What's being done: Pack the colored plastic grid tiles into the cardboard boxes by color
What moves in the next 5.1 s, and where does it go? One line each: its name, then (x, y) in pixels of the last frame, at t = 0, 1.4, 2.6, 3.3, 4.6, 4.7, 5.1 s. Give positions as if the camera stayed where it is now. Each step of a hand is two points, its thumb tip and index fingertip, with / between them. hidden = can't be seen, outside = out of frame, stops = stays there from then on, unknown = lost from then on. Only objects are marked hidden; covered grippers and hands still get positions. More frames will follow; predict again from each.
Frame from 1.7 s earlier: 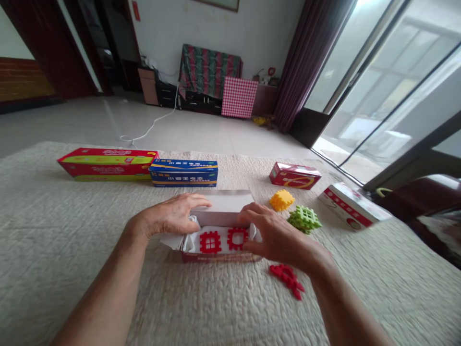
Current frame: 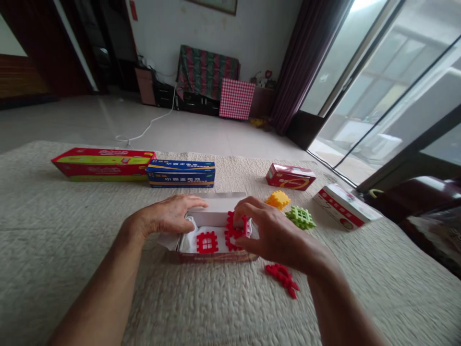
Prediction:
red cardboard box with white lining: (215, 237) (214, 237) (214, 236) (213, 237) (229, 256) (228, 257) (229, 266)
red window grid tile: (238, 225) (205, 247) stops
solid red square tile: hidden (308, 253) (237, 232) (249, 252) stops
red tile with round hole: hidden hidden hidden (327, 254) (311, 257) (312, 258) (319, 248)
left hand: (188, 224)/(208, 207) (190, 220)/(206, 205) (189, 221)/(208, 205) (191, 216)/(206, 203) (201, 234)/(219, 226) (200, 235)/(218, 228) (197, 244)/(216, 232)
right hand: (243, 237)/(238, 226) (313, 262)/(309, 245) (241, 240)/(235, 226) (266, 234)/(264, 227) (320, 269)/(308, 258) (320, 269)/(308, 256) (323, 261)/(313, 241)

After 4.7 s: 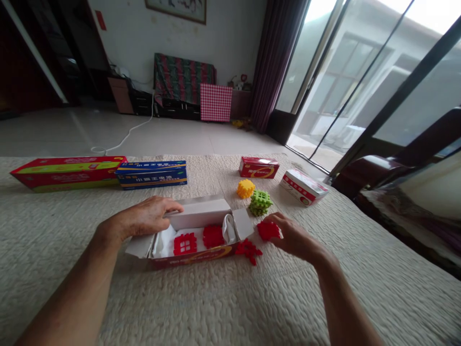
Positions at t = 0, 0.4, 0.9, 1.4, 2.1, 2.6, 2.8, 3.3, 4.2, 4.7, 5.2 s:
red cardboard box with white lining: (193, 238) (193, 245) (191, 251) (192, 251) (194, 254) (193, 254) (196, 253) (187, 256) (194, 254) stops
red tile with round hole: (269, 230) (264, 216) (209, 246) (212, 254) stops
red window grid tile: hidden (267, 233) (267, 233) (267, 233) (269, 231) (268, 231) (270, 226) (197, 249) (183, 265) stops
red tile with cutout: hidden hidden hidden hidden hidden hidden hidden (263, 234) (263, 234) (268, 230) (276, 222)
left hand: (164, 222)/(185, 216) (161, 229)/(182, 219) (160, 234)/(182, 225) (160, 233)/(182, 225) (160, 236)/(184, 229) (162, 236)/(183, 228) (161, 236)/(184, 228) (159, 239)/(181, 233) stops
right hand: (274, 237)/(264, 229) (264, 224)/(256, 210) (212, 255)/(201, 242) (223, 246)/(214, 236) (272, 240)/(264, 226) (270, 238)/(265, 230) (271, 232)/(265, 223) (196, 262)/(184, 245) (267, 228)/(261, 218) (270, 238)/(266, 229) (268, 231)/(266, 215)

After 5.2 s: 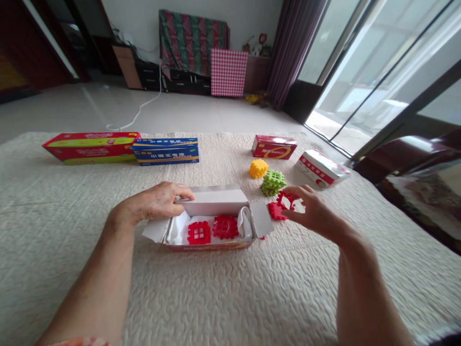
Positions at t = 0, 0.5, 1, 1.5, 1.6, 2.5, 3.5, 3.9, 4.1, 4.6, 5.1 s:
red tile with cutout: (290, 202) (203, 223) (199, 233) (199, 233) (199, 233) (199, 233) (199, 233) (199, 233) (199, 233) (199, 233) hidden
solid red square tile: (277, 211) (277, 211) (277, 211) (278, 210) (278, 209) (227, 214) (226, 229) stops
red window grid tile: hidden hidden hidden hidden hidden (277, 209) (277, 210) (277, 210) (276, 210) (258, 201) (200, 230)
right hand: (280, 210)/(279, 195) (205, 234)/(194, 215) (222, 217)/(216, 206) (281, 218)/(275, 203) (280, 219)/(274, 207) (224, 230)/(219, 203) (256, 211)/(247, 204) (284, 217)/(271, 203) (281, 217)/(270, 209) (259, 211)/(253, 192) (203, 237)/(191, 225)

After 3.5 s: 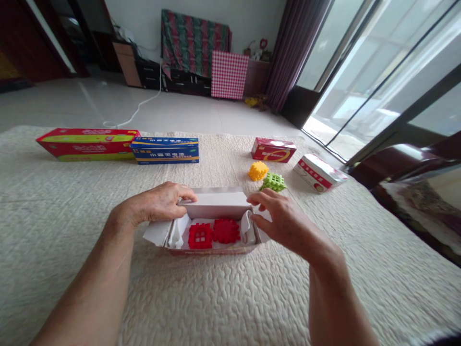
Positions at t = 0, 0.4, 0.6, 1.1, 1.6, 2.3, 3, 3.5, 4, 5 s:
red window grid tile: (277, 213) (277, 213) (276, 213) (260, 204) (200, 231) (198, 237) stops
solid red square tile: hidden hidden hidden (277, 214) (277, 214) (277, 214) (277, 214) (277, 214) (277, 214) (229, 224)
right hand: (257, 214)/(249, 206) (284, 220)/(271, 205) (280, 220)/(270, 211) (261, 214)/(255, 195) (204, 239)/(191, 227) (224, 223)/(216, 230) (219, 224)/(206, 222) (223, 225)/(213, 227) (287, 213)/(276, 202) (232, 238)/(224, 214)

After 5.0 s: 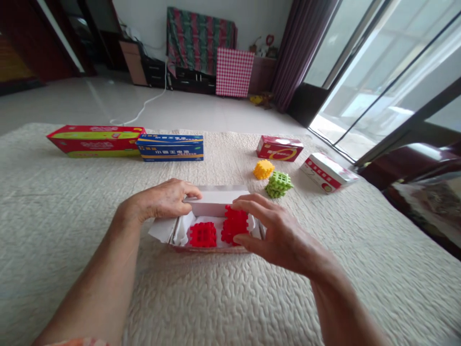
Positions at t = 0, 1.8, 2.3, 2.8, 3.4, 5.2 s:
solid red square tile: (236, 222) (231, 236) stops
red triangular tile: hidden hidden (288, 221) (296, 213) (222, 228) (229, 230)
right hand: (239, 237)/(230, 212) (270, 230)/(261, 232) (295, 228)/(281, 215) (297, 220)/(293, 210) (220, 232)/(208, 224) unknown

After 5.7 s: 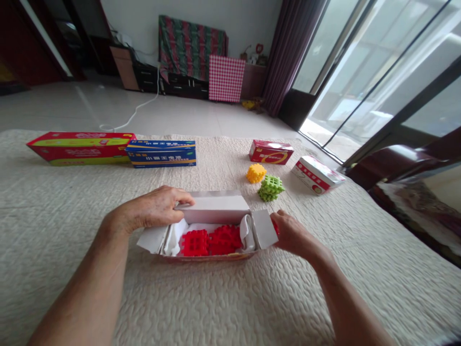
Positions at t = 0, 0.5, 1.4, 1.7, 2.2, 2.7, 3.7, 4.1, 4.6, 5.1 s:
red cardboard box with white lining: (209, 235) (207, 234) (210, 235) (212, 235) (212, 244) (211, 249) (212, 242) (211, 243) (212, 249) (210, 251)
red triangular tile: (275, 227) (227, 227) (226, 238) (226, 238) hidden hidden hidden hidden hidden hidden
left hand: (178, 215)/(193, 212) (178, 215)/(191, 214) (178, 213)/(192, 211) (179, 200)/(193, 191) (159, 212)/(166, 194) (163, 200)/(170, 189) (176, 212)/(176, 174) (176, 214)/(184, 192) (181, 215)/(182, 215) (161, 245)/(186, 216)
right hand: (273, 232)/(271, 228) (232, 233)/(223, 224) (238, 223)/(232, 219) (265, 204)/(264, 195) (270, 235)/(273, 215) (267, 232)/(261, 220) (248, 232)/(255, 208) (248, 233)/(258, 207) (252, 244)/(258, 206) (246, 244)/(243, 231)

